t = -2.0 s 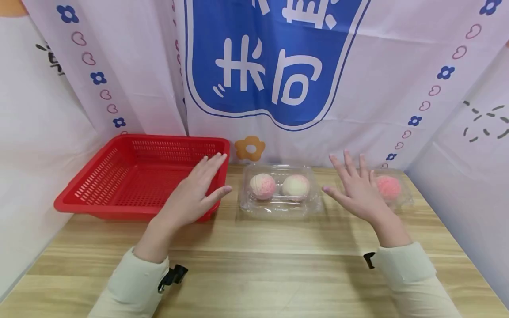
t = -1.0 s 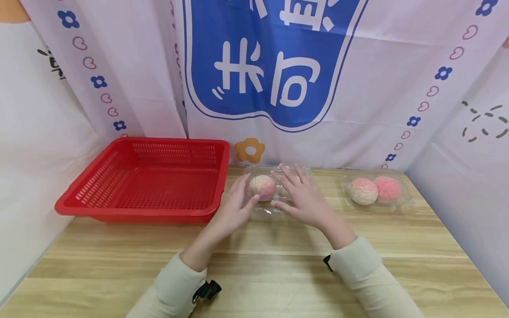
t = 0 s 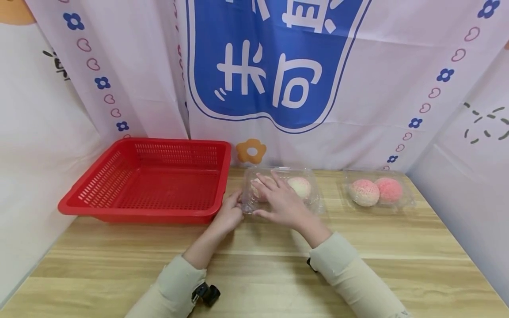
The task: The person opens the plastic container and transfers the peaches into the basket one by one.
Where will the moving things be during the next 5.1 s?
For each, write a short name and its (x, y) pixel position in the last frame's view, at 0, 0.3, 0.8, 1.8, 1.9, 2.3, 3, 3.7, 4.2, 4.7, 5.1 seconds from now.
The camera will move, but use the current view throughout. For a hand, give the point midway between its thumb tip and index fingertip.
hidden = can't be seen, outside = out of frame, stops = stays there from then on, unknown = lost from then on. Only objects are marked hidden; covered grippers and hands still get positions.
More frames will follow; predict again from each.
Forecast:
left hand: (236, 200) (237, 197) (239, 200) (244, 202) (243, 202) (243, 202) (243, 202) (247, 199) stops
right hand: (245, 197) (246, 198) (244, 199) (244, 204) (244, 204) (247, 201) (298, 189) (300, 194) (301, 194) (302, 194) (304, 191)

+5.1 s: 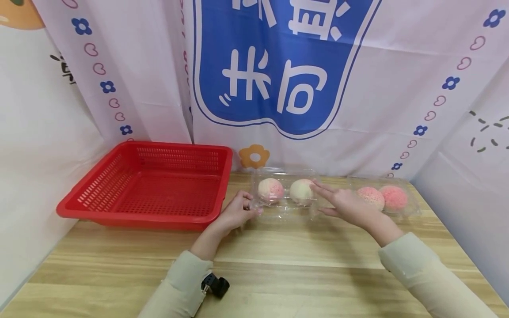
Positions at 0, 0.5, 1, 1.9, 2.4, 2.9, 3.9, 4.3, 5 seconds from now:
right hand: (308, 197) (310, 190) (312, 179) (312, 152) (313, 140) (312, 140) (319, 168) (316, 180) (311, 192)

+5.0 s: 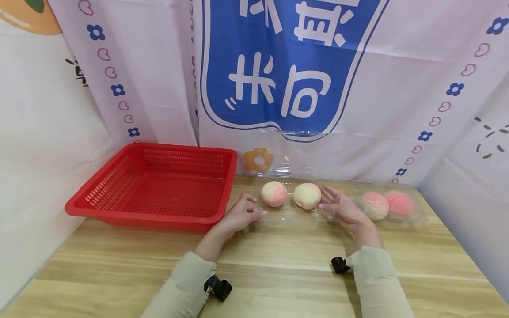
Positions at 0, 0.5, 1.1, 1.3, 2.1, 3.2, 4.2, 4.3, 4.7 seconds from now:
pink and cream peach: (274, 193) (274, 193) (274, 193) (274, 193) (280, 193) (283, 198) (291, 184) (289, 184) (276, 181)
left hand: (255, 206) (254, 205) (266, 186) (272, 184) (277, 188) (281, 195) (289, 184) (288, 184) (276, 183)

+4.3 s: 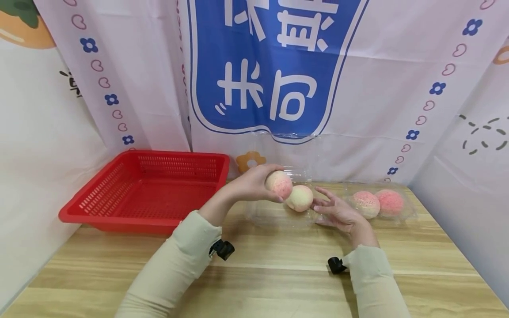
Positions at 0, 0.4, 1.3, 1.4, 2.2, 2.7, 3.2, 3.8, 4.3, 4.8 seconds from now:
pink and cream peach: (278, 185) (265, 182) (221, 160) (215, 156) (207, 166) (209, 168) (209, 176) (206, 180) (204, 182) (205, 185)
left hand: (277, 185) (265, 184) (220, 161) (214, 157) (206, 166) (208, 169) (209, 176) (206, 180) (202, 181) (202, 177)

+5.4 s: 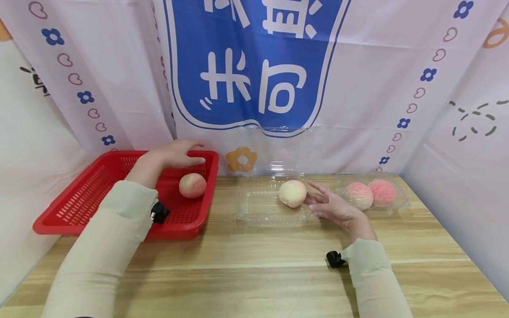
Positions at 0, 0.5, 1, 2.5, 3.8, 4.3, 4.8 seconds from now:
left hand: (199, 155) (215, 146) (240, 154) (290, 184) (291, 191) (291, 195) (292, 199)

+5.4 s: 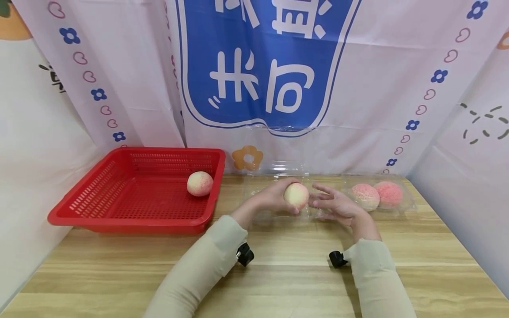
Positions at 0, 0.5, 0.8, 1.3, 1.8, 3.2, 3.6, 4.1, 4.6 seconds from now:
clear plastic clamshell container: (282, 191) (282, 192) (287, 191) (297, 202) (323, 224) (358, 255) stops
mostly cream peach: (296, 196) (285, 188) (264, 183) (208, 169) (176, 167) (166, 155) (171, 159) (175, 166) (177, 179)
left hand: (293, 197) (283, 189) (262, 183) (206, 168) (176, 166) (167, 156) (172, 160) (175, 166) (174, 173)
right hand: (306, 193) (306, 194) (310, 193) (326, 198) (348, 204) (386, 227) (387, 227) (411, 203) (417, 191)

